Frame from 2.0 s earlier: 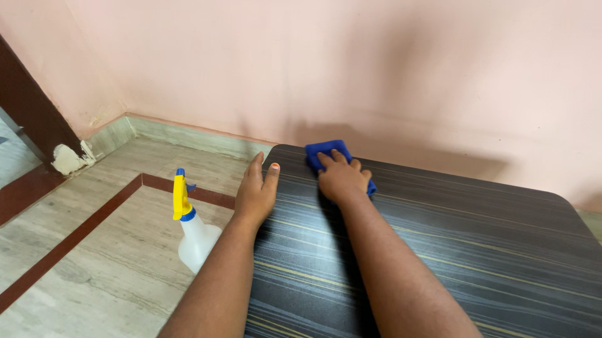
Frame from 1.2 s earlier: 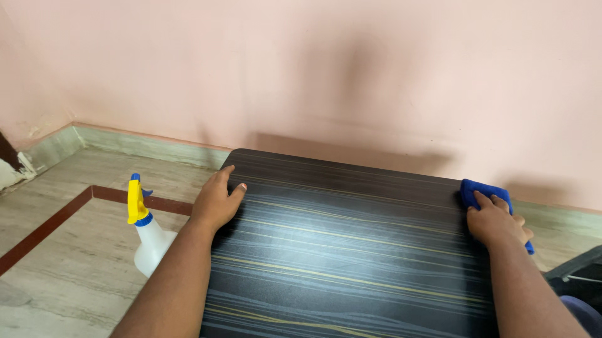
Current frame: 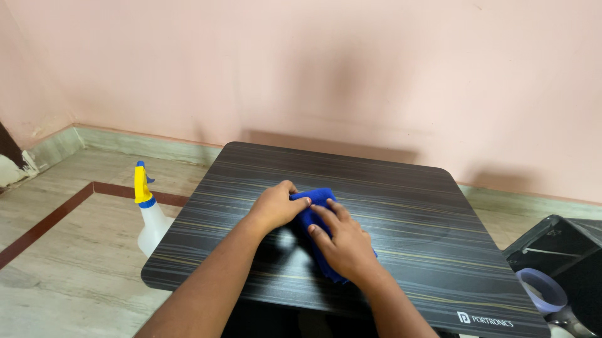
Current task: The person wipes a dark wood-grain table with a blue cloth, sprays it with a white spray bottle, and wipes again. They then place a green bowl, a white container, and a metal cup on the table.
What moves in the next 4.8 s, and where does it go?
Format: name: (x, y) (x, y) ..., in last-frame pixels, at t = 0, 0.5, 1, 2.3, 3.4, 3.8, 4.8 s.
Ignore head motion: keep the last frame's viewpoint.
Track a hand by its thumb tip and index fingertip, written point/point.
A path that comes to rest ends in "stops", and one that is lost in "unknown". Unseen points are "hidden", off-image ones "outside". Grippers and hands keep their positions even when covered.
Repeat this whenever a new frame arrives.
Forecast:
blue cloth: (320, 225) (342, 222) (406, 234) (601, 306) outside outside outside
left hand: (309, 201)/(294, 195) (333, 166)/(330, 160) (373, 177)/(364, 170) (375, 211)/(367, 188) (362, 212)/(353, 190) (365, 213)/(355, 192) (367, 214)/(357, 192)
right hand: (312, 229)/(318, 204) (353, 225)/(351, 208) (415, 235)/(414, 223) outside outside outside outside

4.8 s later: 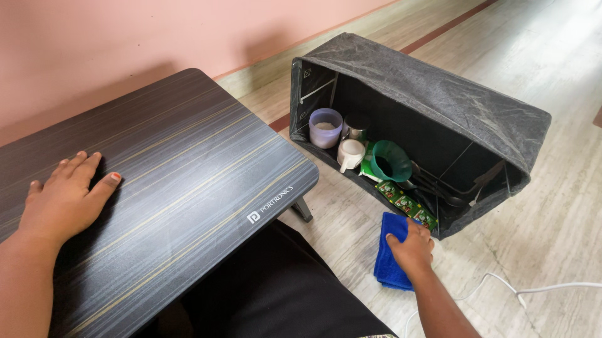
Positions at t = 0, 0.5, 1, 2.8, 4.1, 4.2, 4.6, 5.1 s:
blue cloth: (395, 250) (397, 246) (399, 244) (103, 225) (115, 227) stops
left hand: (116, 176)/(93, 157) (113, 177)/(91, 157) (113, 178)/(91, 157) outside outside outside outside outside
right hand: (387, 237)/(409, 219) (371, 246)/(394, 224) (384, 251)/(400, 222) (128, 225)/(125, 171) (138, 225)/(137, 174) stops

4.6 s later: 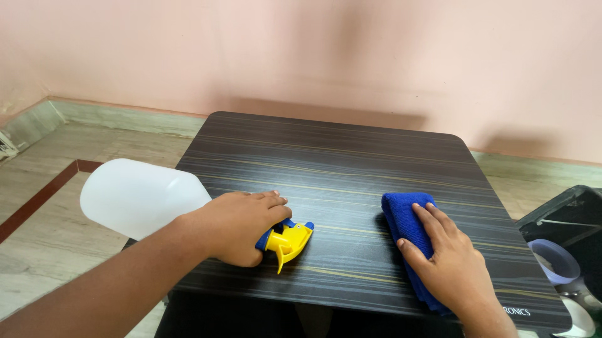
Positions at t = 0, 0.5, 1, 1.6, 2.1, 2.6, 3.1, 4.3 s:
blue cloth: (416, 244) (417, 244) (415, 243) (442, 276) stops
white spray bottle body: (143, 198) (148, 201) (136, 206) (353, 296) (360, 282) (375, 271) (374, 268) (533, 281)
yellow and blue trigger spray head: (287, 241) (290, 248) (285, 174) (412, 107) (422, 101) (426, 86) (421, 94) outside
left hand: (259, 257)/(294, 213) (272, 264)/(291, 226) (274, 200)/(297, 149) (424, 177)/(432, 179) (465, 160)/(456, 159) (458, 169)/(430, 135) (451, 164)/(433, 126) outside
right hand: (402, 244)/(418, 204) (404, 243)/(420, 206) (403, 239)/(426, 200) (351, 271)/(342, 207) (354, 227)/(372, 192) (369, 209)/(396, 162) (367, 211)/(398, 173) (489, 242)/(531, 191)

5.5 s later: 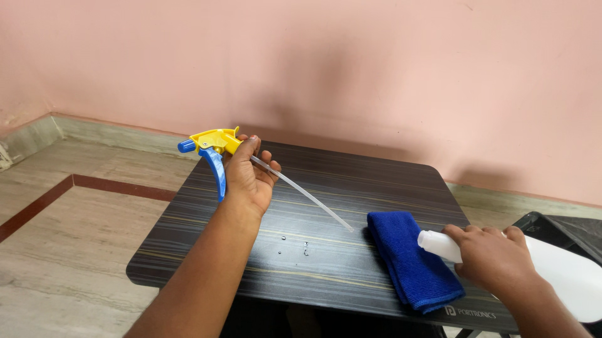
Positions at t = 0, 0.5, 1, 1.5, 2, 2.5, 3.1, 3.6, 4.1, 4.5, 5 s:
white spray bottle body: (536, 270) (540, 268) (541, 264) (541, 266) (531, 243) (386, 241) (378, 242) (377, 243) (377, 245) (380, 246) (372, 243)
yellow and blue trigger spray head: (214, 144) (216, 143) (217, 144) (216, 145) (207, 126) outside outside outside outside (390, 121) (393, 125)
left hand: (255, 139)/(243, 138) (258, 139)/(246, 138) (258, 140)/(247, 138) (257, 140)/(246, 139) (246, 114)/(248, 118) outside outside outside (386, 36)/(373, 38) (415, 156)/(412, 143) (413, 166)/(412, 141)
right hand: (460, 272)/(446, 232) (463, 271)/(445, 235) (462, 269)/(444, 233) (460, 264)/(449, 225) (487, 201)/(521, 179) (364, 203)/(378, 187) (353, 211)/(368, 192) (354, 211)/(370, 191) (353, 212)/(367, 194) (362, 215)/(373, 188) (366, 216)/(374, 179)

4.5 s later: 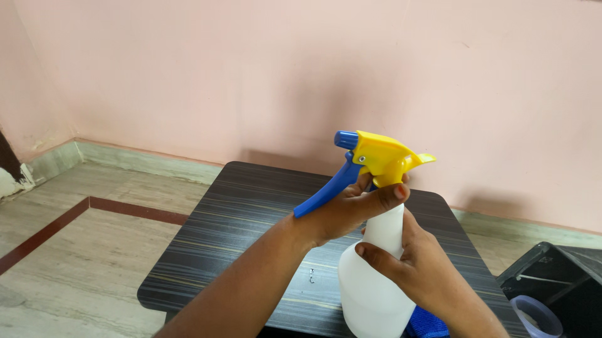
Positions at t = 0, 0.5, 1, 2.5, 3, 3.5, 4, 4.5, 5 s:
blue cloth: (426, 324) (426, 324) (426, 324) (426, 324) (426, 324) (426, 324) (426, 324) (421, 283) (417, 278)
white spray bottle body: (377, 279) (370, 276) (370, 275) (372, 278) (372, 280) (375, 290) (309, 202) (192, 179) (194, 208)
yellow and blue trigger spray head: (381, 158) (384, 162) (411, 162) (405, 173) (416, 171) (422, 172) (301, 92) (200, 100) (197, 150)
left hand: (404, 192)/(404, 177) (402, 202)/(403, 176) (395, 190)/(420, 187) (384, 189)/(419, 199) (382, 189)/(414, 195) (402, 202)/(414, 206) (273, 117)/(284, 119) (166, 111)/(151, 106) (176, 166)/(163, 167)
right hand: (358, 248)/(370, 220) (363, 248)/(371, 211) (367, 249)/(375, 219) (366, 253)/(362, 239) (365, 251)/(367, 232) (361, 256)/(363, 232) (435, 249)/(450, 229) (416, 266)/(436, 262) (403, 263)/(417, 249)

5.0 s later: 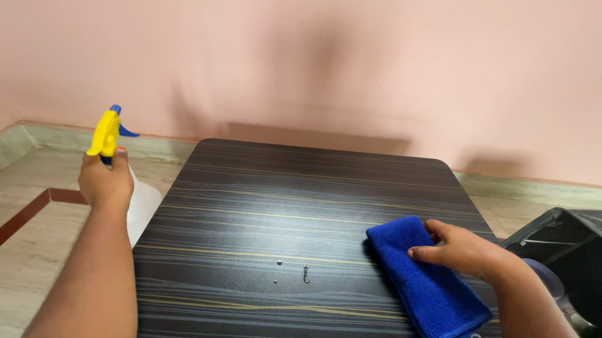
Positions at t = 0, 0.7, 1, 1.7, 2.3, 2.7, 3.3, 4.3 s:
blue cloth: (426, 277) (411, 218) (422, 232) (407, 232) (347, 244) (350, 245) (328, 253) (259, 264)
yellow and blue trigger spray head: (107, 133) (143, 154) (150, 166) (144, 168) (138, 172) stops
left hand: (121, 149)/(105, 151) (148, 172)/(134, 174) (152, 185)/(138, 181) (147, 174)/(136, 169) (153, 151)/(146, 143) (206, 139)/(199, 133) (218, 171)/(208, 158) (214, 171)/(206, 161)
right hand: (406, 251)/(420, 230) (435, 241)/(428, 220) (465, 224)/(458, 213) (383, 224)/(394, 191) (329, 243)/(327, 207) (331, 247)/(329, 206) (319, 249)/(311, 210) (238, 278)/(227, 241)

